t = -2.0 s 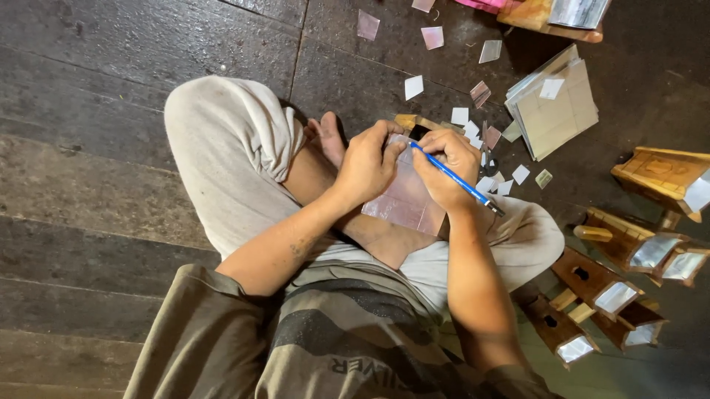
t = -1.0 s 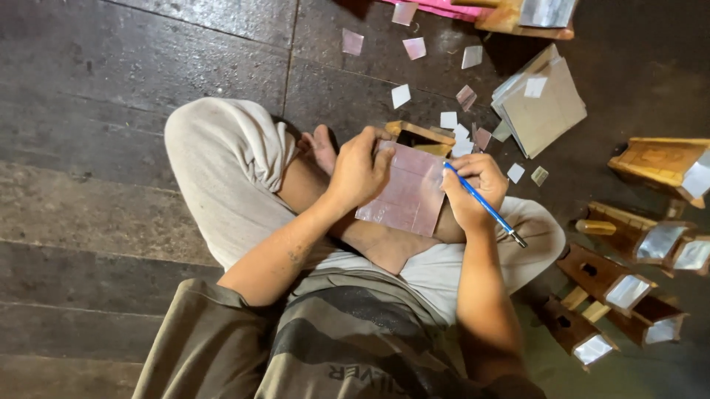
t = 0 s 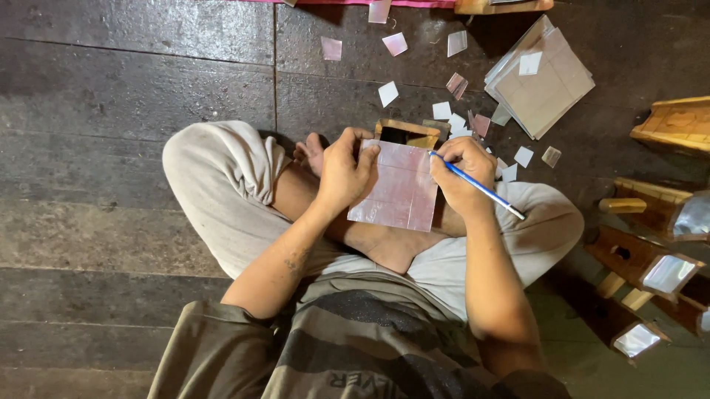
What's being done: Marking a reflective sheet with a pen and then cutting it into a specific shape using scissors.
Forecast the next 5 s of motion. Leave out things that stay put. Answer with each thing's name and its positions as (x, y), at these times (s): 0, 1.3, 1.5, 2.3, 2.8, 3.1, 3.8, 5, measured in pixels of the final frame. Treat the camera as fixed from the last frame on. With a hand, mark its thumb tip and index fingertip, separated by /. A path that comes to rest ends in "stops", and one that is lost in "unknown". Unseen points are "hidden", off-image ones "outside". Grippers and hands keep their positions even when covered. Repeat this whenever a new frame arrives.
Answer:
pinkish reflective square sheet: (397, 185) (409, 185) (425, 184) (443, 191) (437, 183) (429, 182) (412, 189) (411, 190)
blue pencil: (477, 185) (502, 247) (503, 270) (552, 254) (542, 224) (536, 206) (504, 193) (499, 190)
left hand: (375, 148)/(369, 139) (373, 152)/(370, 142) (381, 160)/(377, 149) (382, 147)/(378, 131) (386, 163)/(386, 135) (389, 156)/(391, 133) (386, 164)/(384, 139) (385, 160)/(383, 143)
right hand: (435, 154)/(447, 163) (467, 202)/(475, 189) (452, 221)/(468, 210) (492, 203)/(498, 200) (484, 186)/(490, 181) (473, 178)/(480, 172) (445, 171)/(452, 150) (446, 164)/(453, 150)

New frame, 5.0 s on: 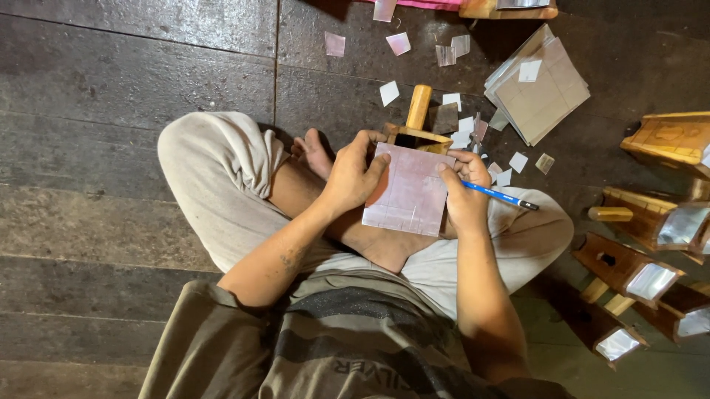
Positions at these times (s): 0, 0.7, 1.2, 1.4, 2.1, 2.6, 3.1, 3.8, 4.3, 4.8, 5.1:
blue pencil: (495, 194) (496, 193) (495, 194) (495, 193) (472, 199) (448, 179) (444, 178) (445, 178) (492, 193) stops
hollow wooden holder with peg handle: (416, 139) (416, 138) (416, 139) (416, 139) (411, 139) (403, 135) (400, 135) (401, 137) (409, 139) stops
right hand: (444, 166)/(451, 152) (443, 163)/(449, 152) (443, 162)/(449, 151) (443, 162)/(449, 152) (428, 166)/(440, 167) (402, 153)/(411, 158) (398, 151)/(408, 157) (396, 155)/(407, 160) (445, 162)/(459, 169) stops

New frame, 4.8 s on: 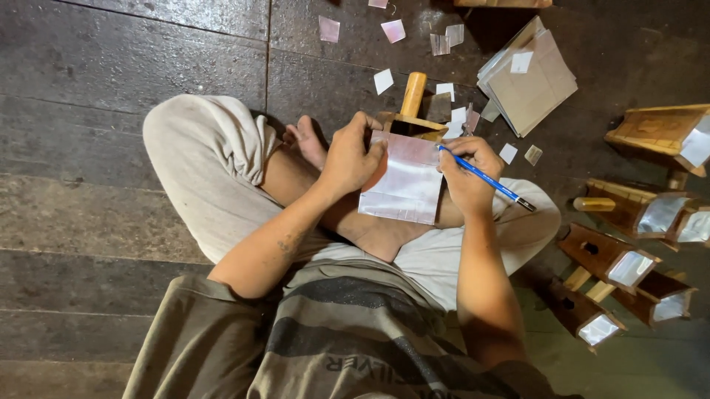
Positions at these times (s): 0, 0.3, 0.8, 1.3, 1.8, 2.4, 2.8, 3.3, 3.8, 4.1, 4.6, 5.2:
pinkish reflective square sheet: (403, 177) (401, 178) (402, 177) (402, 178) (405, 179) (430, 177) (434, 177) (445, 176) (455, 176) (461, 186) (452, 187) (443, 182)
blue pencil: (485, 177) (486, 175) (489, 171) (490, 169) (506, 194) (515, 234) (523, 240) (533, 249) (535, 244) (549, 247) (548, 235) (542, 215)
hollow wooden holder with peg handle: (410, 125) (411, 126) (410, 125) (411, 127) (411, 130) (411, 130) (411, 130) (411, 130) (411, 130) (419, 143) (415, 131) (414, 133)
left hand: (382, 143)/(378, 129) (381, 142)/(378, 130) (381, 143)/(377, 129) (382, 143)/(378, 129) (384, 144)/(379, 129) (393, 149)/(389, 135) (392, 151)/(387, 138) (397, 153)/(389, 142) (401, 165)/(390, 154) (409, 145)/(407, 129) (390, 147)/(381, 135) (399, 161)/(381, 158)
right hand: (442, 148)/(453, 156) (440, 147)/(452, 156) (442, 148)/(453, 153) (442, 147)/(452, 152) (482, 158)/(483, 153) (474, 201)/(507, 182) (491, 202)/(517, 184) (521, 204)/(511, 185) (500, 193)/(506, 191) (508, 192)/(512, 192) (514, 185)/(503, 185) (503, 170)/(493, 174)

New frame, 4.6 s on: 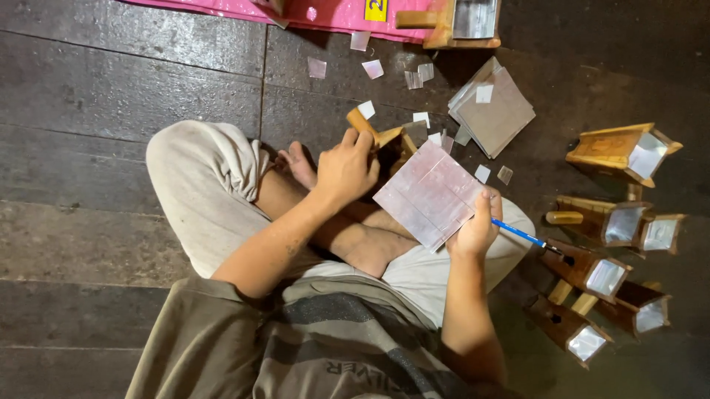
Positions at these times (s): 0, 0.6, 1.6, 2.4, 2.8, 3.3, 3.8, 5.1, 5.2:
pinkish reflective square sheet: (432, 195) (423, 192) (411, 196) (393, 191) stops
blue pencil: (519, 233) (513, 217) (499, 207) (470, 195) (466, 205) (467, 194) (467, 195) (472, 185) (474, 185)
left hand: (374, 162)/(366, 151) (383, 175)/(366, 173) (376, 156)/(367, 162) (375, 165)/(374, 140) (377, 159)/(377, 138) (378, 157)/(377, 137) (379, 157)/(378, 138) (376, 159)/(376, 144) (375, 160)/(374, 145)
right hand: (485, 189)/(476, 191) (475, 179)/(466, 183) (464, 178)/(450, 189) (424, 172)/(431, 161) (427, 171)/(436, 160) (424, 170)/(429, 162) stops

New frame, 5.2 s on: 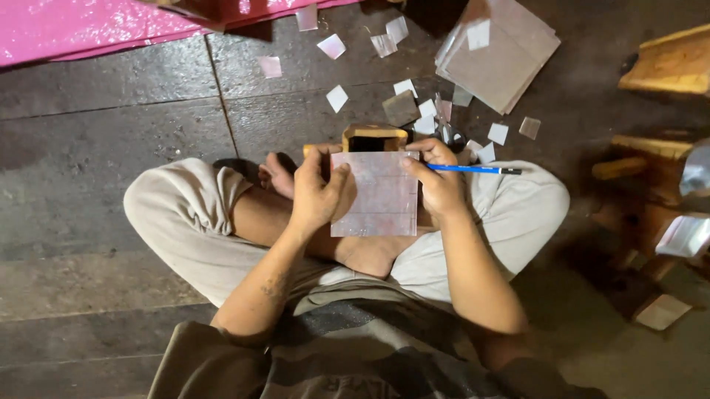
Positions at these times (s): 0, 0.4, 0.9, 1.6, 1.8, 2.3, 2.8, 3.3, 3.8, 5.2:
pinkish reflective square sheet: (375, 194) (375, 193) (375, 194) (376, 194) (377, 194) (376, 193) (368, 201) stops
blue pencil: (468, 168) (468, 170) (464, 177) (468, 173) (470, 171) (477, 176) (399, 181) (402, 179) stops
hollow wooden holder with peg handle: (374, 140) (374, 141) (375, 140) (372, 140) (371, 141) (371, 142) (352, 144) stops
right hand: (404, 161)/(408, 148) (402, 162)/(407, 148) (403, 160)/(407, 148) (408, 162)/(413, 152) (409, 160)/(414, 150) (427, 155)/(424, 142) (348, 166)/(365, 168) (352, 162)/(367, 166) stops

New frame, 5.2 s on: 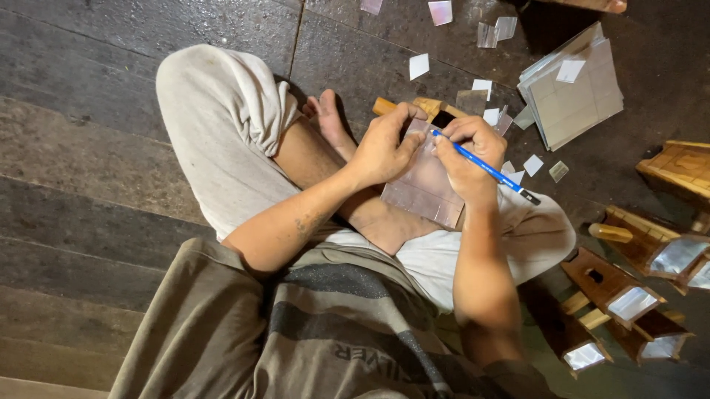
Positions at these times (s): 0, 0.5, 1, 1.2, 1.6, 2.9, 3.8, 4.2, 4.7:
blue pencil: (485, 166) (494, 168) (517, 198) (515, 195) (519, 193) (519, 193) (519, 189) (522, 189) (500, 204)
hollow wooden holder with peg handle: (439, 114) (442, 115) (455, 122) stops
right hand: (437, 135)/(452, 144) (453, 132)/(468, 143) (483, 159)/(494, 170) (483, 157)/(494, 168) (482, 155)/(493, 165) (484, 156)/(494, 165) (482, 154)/(493, 164) (484, 153)/(495, 161) (497, 176)/(492, 179)

